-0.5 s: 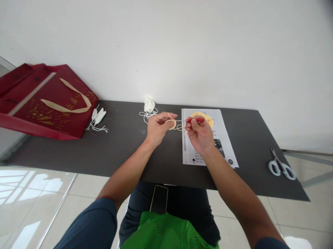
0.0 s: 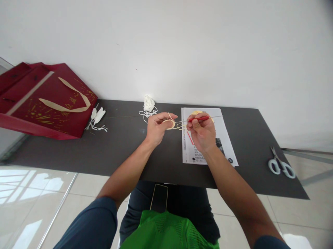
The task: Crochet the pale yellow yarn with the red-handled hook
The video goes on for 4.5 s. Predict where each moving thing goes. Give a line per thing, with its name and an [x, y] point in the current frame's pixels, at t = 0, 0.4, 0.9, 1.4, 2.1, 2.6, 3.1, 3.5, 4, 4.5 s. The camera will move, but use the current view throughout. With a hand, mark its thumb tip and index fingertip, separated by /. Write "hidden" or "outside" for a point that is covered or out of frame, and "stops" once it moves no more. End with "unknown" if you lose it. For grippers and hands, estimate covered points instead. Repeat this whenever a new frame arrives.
red-handled crochet hook: [198, 119] [200, 121] [195, 123] [192, 124] [191, 123] [197, 119] [199, 119] [199, 120] [198, 121] [196, 120]
left hand: [175, 122]/[176, 117] [175, 121]/[175, 116] [175, 118]/[172, 110] [175, 117]/[171, 107] [175, 117]/[173, 108] [177, 121]/[175, 109] [176, 122]/[175, 110] [175, 123]/[177, 112] [172, 125]/[177, 118] [173, 126]/[176, 122]
right hand: [193, 119]/[197, 119] [192, 121]/[198, 120] [187, 123]/[192, 120] [185, 123]/[187, 119] [184, 123]/[186, 120] [191, 120]/[195, 118] [192, 120]/[197, 120] [191, 121]/[196, 120] [191, 122]/[196, 121] [192, 119]/[196, 119]

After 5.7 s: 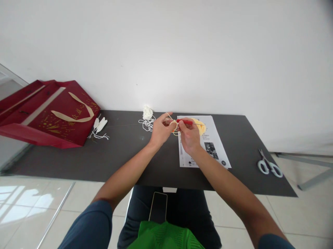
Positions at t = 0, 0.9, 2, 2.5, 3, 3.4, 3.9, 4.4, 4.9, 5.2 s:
red-handled crochet hook: [185, 122] [186, 124] [185, 125] [189, 125] [190, 125] [189, 125] [189, 126] [188, 129] [182, 136] [181, 134]
left hand: [177, 124]/[173, 113] [177, 126]/[174, 119] [172, 126]/[169, 118] [173, 126]/[169, 118] [173, 125]/[168, 118] [172, 124]/[168, 118] [171, 124]/[167, 118] [171, 124]/[167, 119] [169, 125]/[165, 119] [170, 124]/[168, 117]
right hand: [180, 121]/[183, 121] [178, 126]/[184, 124] [180, 124]/[182, 124] [183, 124]/[187, 125] [183, 125]/[188, 124] [183, 125]/[187, 125] [183, 125]/[187, 125] [180, 128]/[184, 127] [175, 135]/[174, 131] [174, 133]/[174, 130]

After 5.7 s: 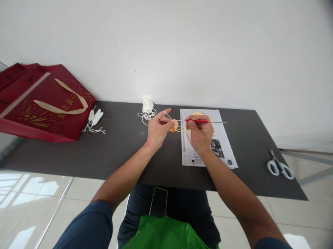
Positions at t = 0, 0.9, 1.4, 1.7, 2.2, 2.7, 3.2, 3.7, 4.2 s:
red-handled crochet hook: [197, 121] [197, 123] [191, 121] [189, 121] [189, 124] [187, 126] [194, 119] stops
small pale yellow crochet piece: [174, 126] [170, 130] [174, 126] [172, 126] [174, 127] [172, 125] [171, 125] [168, 127] [166, 128]
left hand: [176, 122]/[171, 110] [171, 127]/[174, 114] [177, 123]/[175, 120] [175, 121]/[174, 113] [177, 121]/[173, 110] [175, 119]/[173, 112] [174, 121]/[172, 112] [171, 124]/[174, 118] [169, 127]/[173, 122]
right hand: [187, 121]/[192, 121] [187, 124]/[194, 122] [187, 120]/[190, 121] [186, 120]/[187, 120] [182, 123]/[183, 120] [180, 126]/[181, 122] [188, 120]/[192, 120] [187, 122]/[191, 121] [187, 123]/[191, 122]

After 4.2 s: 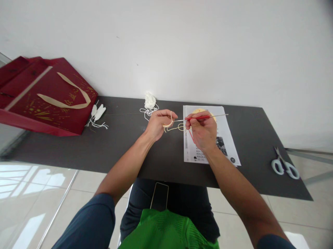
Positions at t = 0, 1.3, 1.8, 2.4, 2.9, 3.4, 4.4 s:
red-handled crochet hook: [198, 118] [192, 118] [193, 118] [200, 120] [199, 120] [193, 128] [193, 119]
small pale yellow crochet piece: [169, 124] [177, 123] stops
left hand: [172, 122]/[176, 118] [180, 119]/[179, 106] [178, 119]/[177, 109] [179, 119]/[177, 109] [178, 119]/[176, 111] [174, 116]/[172, 110] [178, 118]/[173, 105]
right hand: [191, 118]/[195, 117] [188, 117]/[189, 117] [189, 116]/[190, 117] [193, 118]/[198, 119] [193, 119]/[197, 119] [185, 126]/[188, 124] [186, 118]/[188, 117]

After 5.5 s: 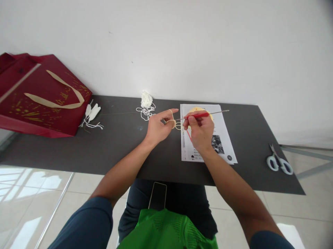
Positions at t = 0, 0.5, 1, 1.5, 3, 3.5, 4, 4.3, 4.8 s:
red-handled crochet hook: [197, 116] [195, 116] [190, 117] [191, 119] [197, 114] [196, 115] [195, 115] [192, 116] [190, 116]
small pale yellow crochet piece: [172, 124] [173, 123] [172, 122] [173, 121] [172, 121] [169, 122] [165, 124] [170, 122] [174, 122]
left hand: [173, 121]/[179, 115] [177, 121]/[176, 115] [176, 118]/[174, 107] [176, 117]/[173, 105] [175, 118]/[173, 106] [172, 120]/[175, 111] [169, 123]/[175, 118] [175, 120]/[176, 116] [178, 119]/[177, 106]
right hand: [189, 115]/[189, 116] [190, 114]/[190, 116] [184, 116]/[185, 114] [184, 117]/[187, 116] [192, 114]/[196, 114] [191, 115]/[195, 116] [190, 115]/[195, 116] [189, 114]/[192, 116] [187, 114]/[188, 116]

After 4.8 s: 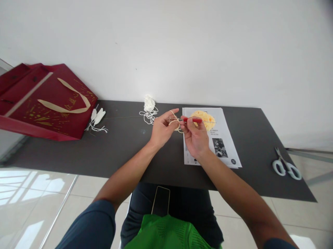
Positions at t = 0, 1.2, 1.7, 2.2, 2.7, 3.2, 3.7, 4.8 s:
red-handled crochet hook: [193, 120] [198, 123] [191, 132] [188, 130] [198, 122] [199, 121] [199, 121] [193, 121]
left hand: [181, 122]/[179, 110] [175, 121]/[175, 112] [174, 118]/[170, 111] [176, 117]/[173, 109] [178, 121]/[175, 111] [174, 124]/[178, 120] [176, 122]/[176, 116] [179, 119]/[176, 111]
right hand: [189, 118]/[191, 120] [191, 122]/[195, 122] [183, 129]/[184, 127] [181, 129]/[181, 125] [189, 122]/[192, 121] [192, 120]/[195, 121] [193, 120]/[197, 121] [188, 120]/[188, 120]

